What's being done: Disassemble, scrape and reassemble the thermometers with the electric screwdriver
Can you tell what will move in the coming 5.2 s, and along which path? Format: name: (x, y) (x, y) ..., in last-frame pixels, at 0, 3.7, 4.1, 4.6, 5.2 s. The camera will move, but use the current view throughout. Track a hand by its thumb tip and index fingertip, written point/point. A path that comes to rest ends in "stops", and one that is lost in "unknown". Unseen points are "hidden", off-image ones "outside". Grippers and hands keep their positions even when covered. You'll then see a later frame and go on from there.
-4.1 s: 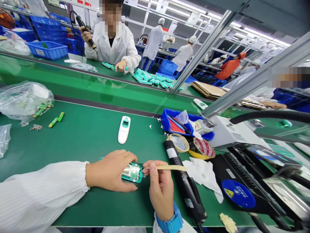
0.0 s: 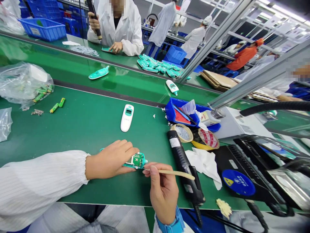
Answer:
teal thermometer body with circuit board: (129, 159) outside outside outside (142, 138)
white thermometer front cover: (127, 118) hidden outside outside (178, 147)
wooden-handled scraper tool: (170, 172) (158, 138) stops
left hand: (136, 169)/(138, 154) outside outside unknown
right hand: (153, 168)/(149, 169) outside outside outside (190, 141)/(167, 131)

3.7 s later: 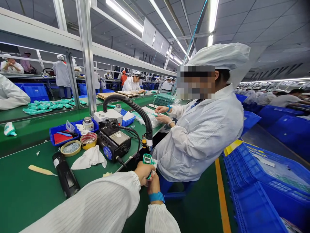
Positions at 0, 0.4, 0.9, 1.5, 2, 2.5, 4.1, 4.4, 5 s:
teal thermometer body with circuit board: (148, 164) (149, 164) (90, 187) outside outside outside outside outside outside
white thermometer front cover: hidden (154, 172) (143, 172) outside outside outside outside outside outside
left hand: (155, 163)/(155, 166) (157, 160)/(157, 163) (96, 207)/(98, 188) outside outside unknown
right hand: (148, 165)/(146, 164) (151, 166)/(149, 165) (138, 166)/(141, 166) outside/(6, 159) outside outside outside unknown

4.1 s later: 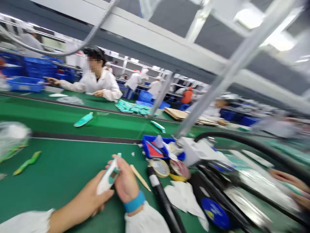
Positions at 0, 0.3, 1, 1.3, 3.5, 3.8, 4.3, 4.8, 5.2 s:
teal thermometer body with circuit board: (111, 175) (108, 175) (100, 175) (99, 176) (104, 169) (100, 179) (98, 172) (101, 175) (100, 177)
white thermometer front cover: (108, 176) (105, 176) (98, 176) (97, 177) (102, 170) (98, 181) (97, 173) (102, 176) (100, 178)

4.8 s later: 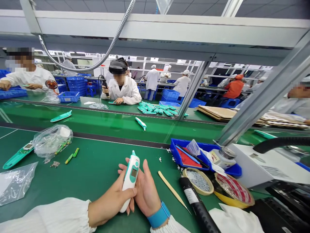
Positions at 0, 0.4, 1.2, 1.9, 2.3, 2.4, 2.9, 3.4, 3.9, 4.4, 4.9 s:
teal thermometer body with circuit board: (129, 180) (128, 183) (129, 191) (147, 192) (154, 194) (154, 195) (155, 195) (150, 191) (148, 188) (148, 188) (151, 190)
white thermometer front cover: (130, 181) (129, 184) (128, 190) (144, 190) hidden hidden hidden hidden hidden hidden hidden
black electric screwdriver: (200, 208) (200, 208) outside hidden (304, 195) (264, 181) (269, 184) outside outside outside outside
left hand: (140, 186)/(136, 172) (138, 186)/(137, 176) (139, 203)/(135, 185) (155, 209)/(154, 196) (171, 205)/(164, 200) (170, 203)/(163, 199) (171, 202)/(165, 200) (167, 196)/(161, 191) (165, 194)/(159, 190) (165, 194)/(159, 189) (153, 173)/(162, 188)
right hand: (146, 159)/(126, 159) (144, 159)/(125, 161) outside/(206, 224) outside (270, 173)/(274, 170) (243, 165)/(250, 164) (248, 169)/(255, 166) outside/(301, 202) outside/(272, 209) outside/(268, 212) outside/(258, 213)

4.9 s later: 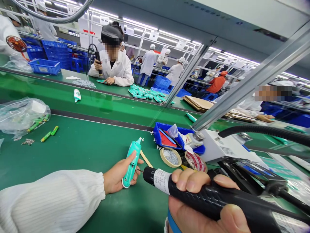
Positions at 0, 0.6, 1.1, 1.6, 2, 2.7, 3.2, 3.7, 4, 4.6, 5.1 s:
teal thermometer body with circuit board: (132, 163) (131, 164) (132, 164) (131, 164) (134, 166) (134, 169) (133, 167) (130, 161) stops
black electric screwdriver: (228, 204) (209, 191) (211, 186) (202, 180) (287, 204) (217, 162) (238, 174) (242, 198) (238, 198) (240, 204) (238, 208)
left hand: (136, 150)/(142, 162) (138, 151)/(141, 165) (139, 151)/(140, 166) (139, 152)/(140, 167) (144, 158)/(144, 167) (147, 172)/(144, 169) (145, 171)/(143, 166) (142, 163)/(140, 162) (142, 164)/(139, 160) stops
right hand: (235, 206)/(219, 179) (187, 180)/(186, 170) (185, 176)/(185, 162) (177, 170)/(174, 163) (245, 178)/(242, 167) (211, 150)/(213, 149) (227, 158)/(229, 156) (240, 190)/(220, 173) (235, 192)/(216, 174) (234, 199)/(218, 175) (227, 202)/(215, 178)

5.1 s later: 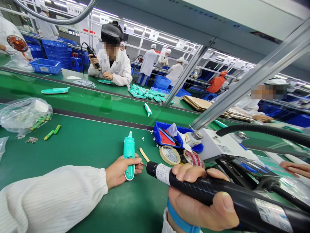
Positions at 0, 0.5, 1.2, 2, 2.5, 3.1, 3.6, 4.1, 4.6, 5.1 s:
teal thermometer body with circuit board: (129, 157) (129, 156) (128, 154) (127, 153) (107, 153) (19, 134) (17, 133) (50, 143) (96, 136) (95, 136)
black electric screwdriver: (230, 197) (227, 200) (217, 203) (209, 193) (154, 178) hidden hidden (149, 168) stops
green-yellow battery: (48, 135) (48, 135) (48, 135) (48, 135) (48, 135) (48, 135) (64, 141) (80, 148) (111, 138) (92, 144)
left hand: (142, 159)/(139, 157) (142, 159)/(139, 158) (139, 154)/(135, 156) (140, 156)/(135, 157) (120, 154)/(116, 155) (30, 125)/(35, 129) (28, 126)/(38, 129) (65, 143)/(64, 140) (97, 126)/(105, 133) (94, 126)/(103, 133)
right hand: (221, 192)/(211, 171) (216, 195)/(208, 174) (204, 198)/(192, 178) (181, 184)/(177, 175) (155, 193)/(143, 185) (69, 128)/(64, 124) (59, 131)/(63, 132) (83, 148)/(84, 146) (117, 133)/(115, 133) (98, 146)/(96, 145)

